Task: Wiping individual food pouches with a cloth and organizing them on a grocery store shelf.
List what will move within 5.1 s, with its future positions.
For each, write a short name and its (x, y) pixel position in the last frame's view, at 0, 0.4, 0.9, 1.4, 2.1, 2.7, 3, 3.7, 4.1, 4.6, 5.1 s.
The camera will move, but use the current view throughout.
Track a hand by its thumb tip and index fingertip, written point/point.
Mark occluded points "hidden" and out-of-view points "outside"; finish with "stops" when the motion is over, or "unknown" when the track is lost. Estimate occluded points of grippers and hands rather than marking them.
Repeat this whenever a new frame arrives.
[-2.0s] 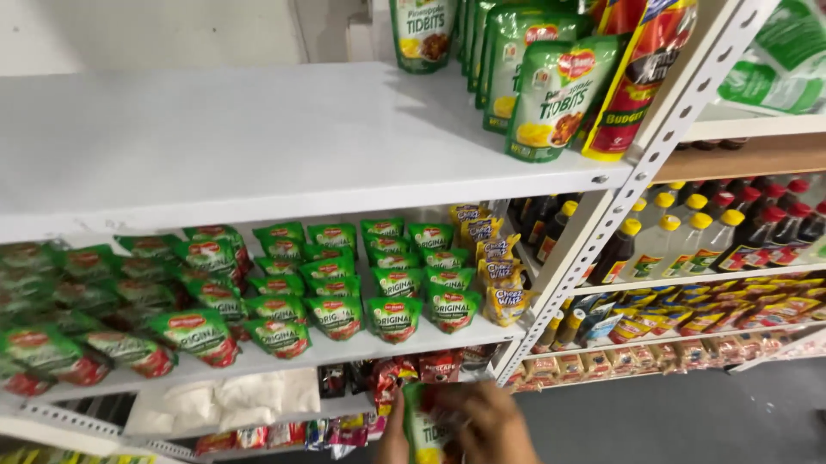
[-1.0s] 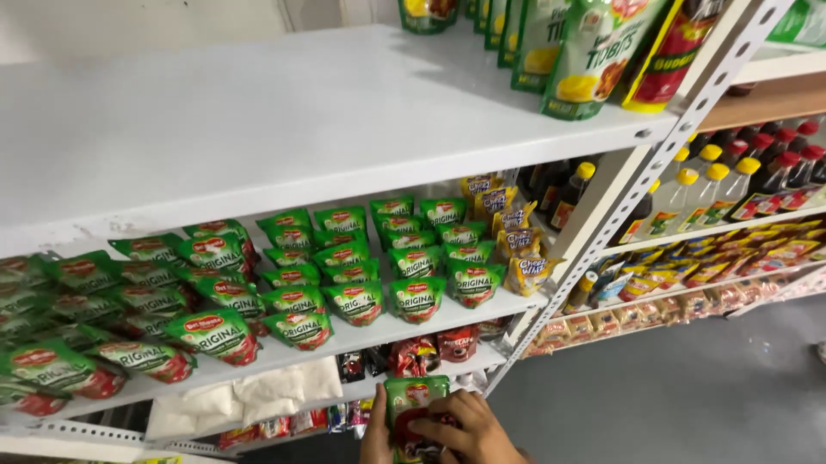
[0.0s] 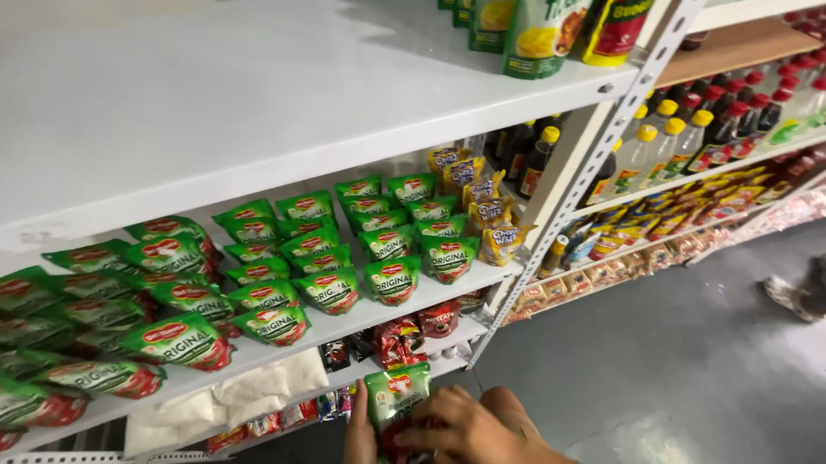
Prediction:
dark red patterned cloth: (403, 440) (421, 421) (439, 380) (455, 342) (469, 360) (464, 350) (466, 360) (465, 378) (497, 341) (397, 15) (355, 61)
green pineapple tidbits pouch: (398, 406) (414, 404) (435, 394) (445, 377) (445, 355) (456, 387) (443, 379) (405, 335) (392, 310) outside outside
left hand: (359, 386)/(386, 381) (378, 379)/(414, 379) (401, 368)/(416, 355) (408, 344)/(427, 337) (411, 351)/(417, 323) (407, 346)/(456, 336) (391, 350)/(437, 337) (343, 351)/(381, 310) (330, 336)/(355, 283) outside outside
right hand: (438, 454)/(401, 431) (453, 431)/(414, 413) (457, 390)/(447, 369) (463, 361)/(446, 335) (488, 370)/(462, 353) (490, 372)/(468, 346) (499, 378)/(469, 359) (483, 395)/(473, 369) (503, 350)/(494, 321) (424, 65)/outside (357, 34)/(362, 38)

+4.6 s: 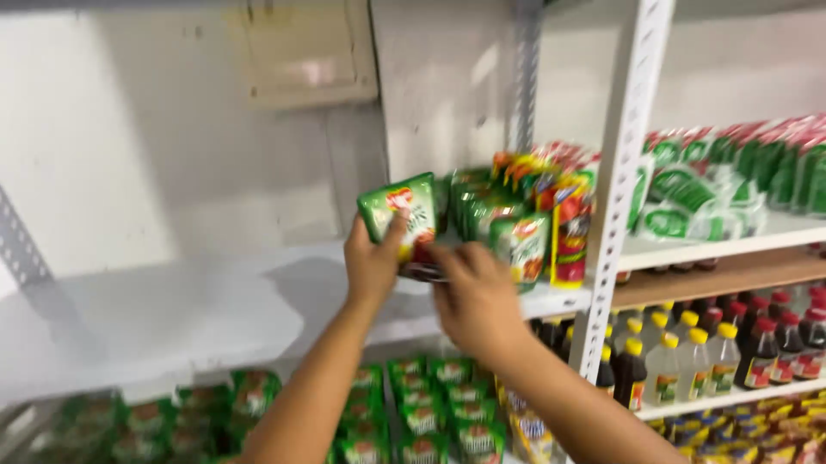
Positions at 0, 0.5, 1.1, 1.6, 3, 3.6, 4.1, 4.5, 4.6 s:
dark red patterned cloth: (426, 262) (415, 273) (425, 284) (433, 283) (427, 257) (430, 216) (310, 311) outside outside
green pineapple tidbits pouch: (401, 222) (428, 205) (424, 210) (428, 206) (426, 201) (434, 194) stops
left hand: (413, 218)/(393, 214) (434, 203)/(420, 195) (423, 223)/(406, 208) (427, 227)/(407, 213) (409, 219)/(404, 214) (419, 213)/(404, 207) (303, 334)/(284, 305) outside outside
right hand: (442, 286)/(433, 248) (417, 258)/(421, 259) (415, 251)/(424, 258) (421, 250)/(431, 255) (414, 240)/(443, 198) (432, 225)/(442, 210) (313, 320)/(304, 290) outside outside

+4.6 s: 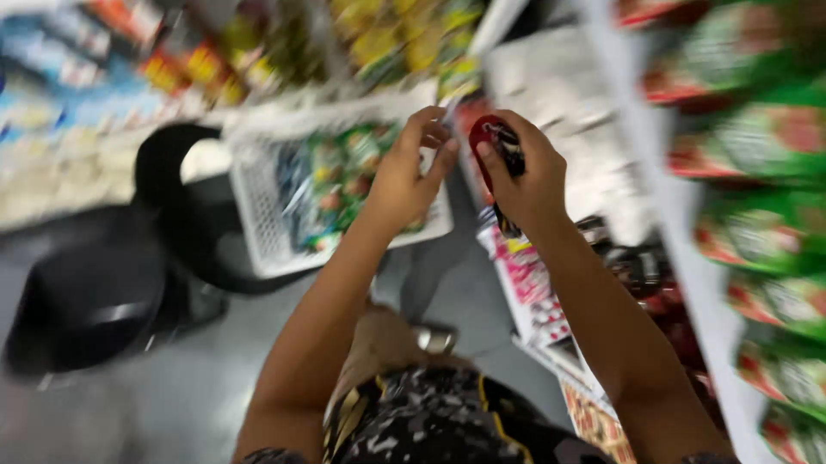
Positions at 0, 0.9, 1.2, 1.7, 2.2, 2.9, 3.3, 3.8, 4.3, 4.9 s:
dark red patterned cloth: (498, 148) (358, 185) (397, 199) (649, 281) outside outside outside outside outside outside
green pineapple tidbits pouch: hidden (345, 156) (379, 160) (628, 200) outside outside outside outside outside outside
left hand: (458, 149)/(445, 115) (342, 198)/(334, 187) (352, 197)/(352, 192) (560, 163)/(580, 173) outside outside outside outside outside outside
right hand: (484, 149)/(498, 115) (347, 165)/(367, 152) (384, 175)/(403, 170) (670, 245)/(669, 234) unknown

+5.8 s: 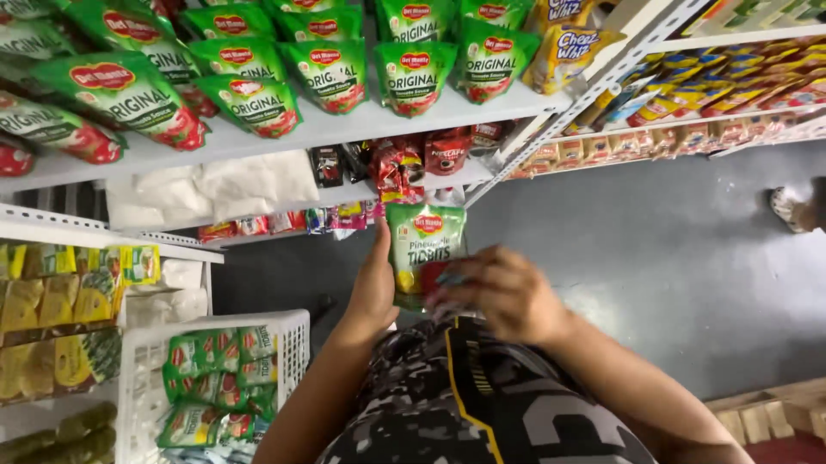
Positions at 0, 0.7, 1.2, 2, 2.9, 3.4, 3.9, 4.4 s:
dark red patterned cloth: (441, 284) (429, 284) (454, 264) (473, 253) (516, 239) (452, 249) (422, 236) (435, 224)
green pineapple tidbits pouch: (426, 251) (438, 248) (423, 264) (451, 269) (492, 265) (462, 226) (431, 207) (428, 203)
left hand: (385, 210)/(428, 220) (403, 208)/(438, 217) (384, 216)/(423, 224) (413, 231)/(446, 239) (459, 223)/(478, 222) (439, 188)/(453, 192) (382, 171)/(434, 177) (390, 172)/(442, 193)
right hand: (481, 289)/(448, 289) (469, 290)/(436, 288) (481, 272)/(450, 272) (505, 266)/(479, 265) (539, 258)/(514, 258) (492, 255)/(477, 255) (460, 244)/(430, 240) (465, 228)/(448, 228)

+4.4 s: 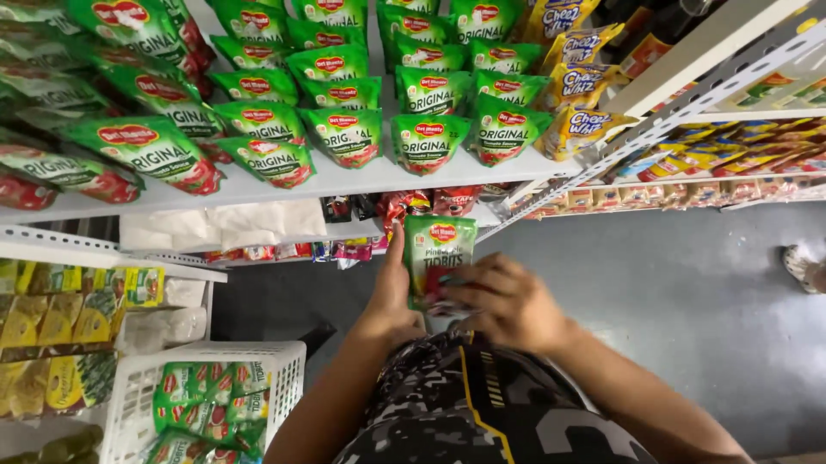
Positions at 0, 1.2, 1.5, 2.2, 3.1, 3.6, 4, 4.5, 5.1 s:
dark red patterned cloth: (445, 287) (449, 283) (450, 273) (478, 260) (486, 241) (453, 263) (454, 272) (467, 301) (501, 265)
green pineapple tidbits pouch: (439, 258) (446, 250) (466, 260) (446, 271) (467, 268) (461, 259) (461, 256) (455, 267) (466, 279)
left hand: (402, 226)/(453, 248) (411, 210)/(443, 220) (432, 224)/(468, 239) (420, 224)/(462, 238) (431, 218)/(476, 236) (432, 220)/(475, 246) (429, 227)/(455, 245) (423, 220)/(474, 233) (436, 231)/(474, 244)
right hand: (475, 294)/(458, 292) (468, 297)/(455, 292) (482, 286)/(462, 287) (502, 283)/(474, 269) (497, 270)/(491, 251) (476, 295)/(458, 278) (478, 306)/(453, 282) (483, 325)/(479, 308) (516, 281)/(501, 270)

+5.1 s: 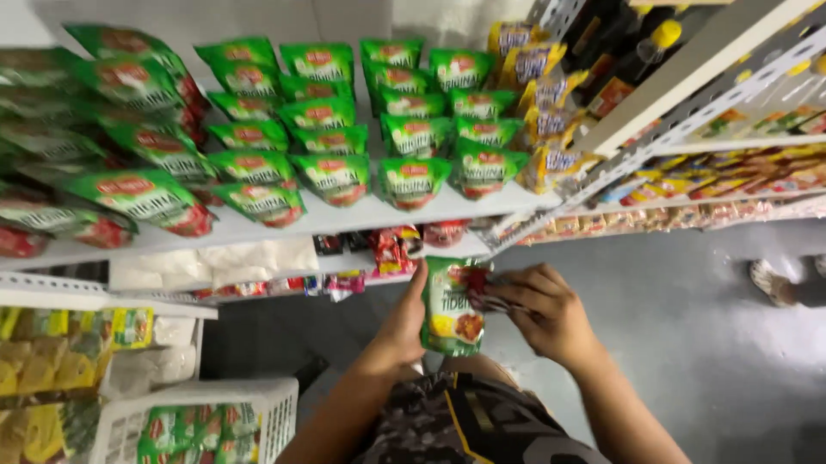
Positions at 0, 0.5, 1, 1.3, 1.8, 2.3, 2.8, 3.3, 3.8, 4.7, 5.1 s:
dark red patterned cloth: (485, 290) (457, 319) (458, 305) (480, 289) (488, 289) (473, 336) (470, 303) (430, 315) (443, 350) (449, 328) (449, 326)
green pineapple tidbits pouch: (453, 305) (460, 299) (455, 294) (462, 307) (463, 303) (468, 314) (456, 304) (420, 288) (462, 312) (443, 293) (446, 293)
left hand: (421, 259)/(460, 270) (430, 258)/(467, 271) (424, 248)/(461, 259) (436, 256)/(481, 274) (431, 250)/(476, 270) (451, 264)/(489, 293) (429, 253)/(470, 267) (408, 236)/(424, 242) (432, 273)/(469, 298) (415, 250)/(446, 261) (412, 253)/(454, 262)
right hand: (501, 305)/(486, 296) (479, 336)/(460, 322) (481, 319)/(472, 314) (502, 309)/(485, 298) (509, 307)/(490, 292) (498, 338)/(471, 332) (495, 313)/(472, 303) (457, 317)/(436, 308) (469, 351)/(446, 340) (478, 329)/(452, 328) (471, 328)/(452, 328)

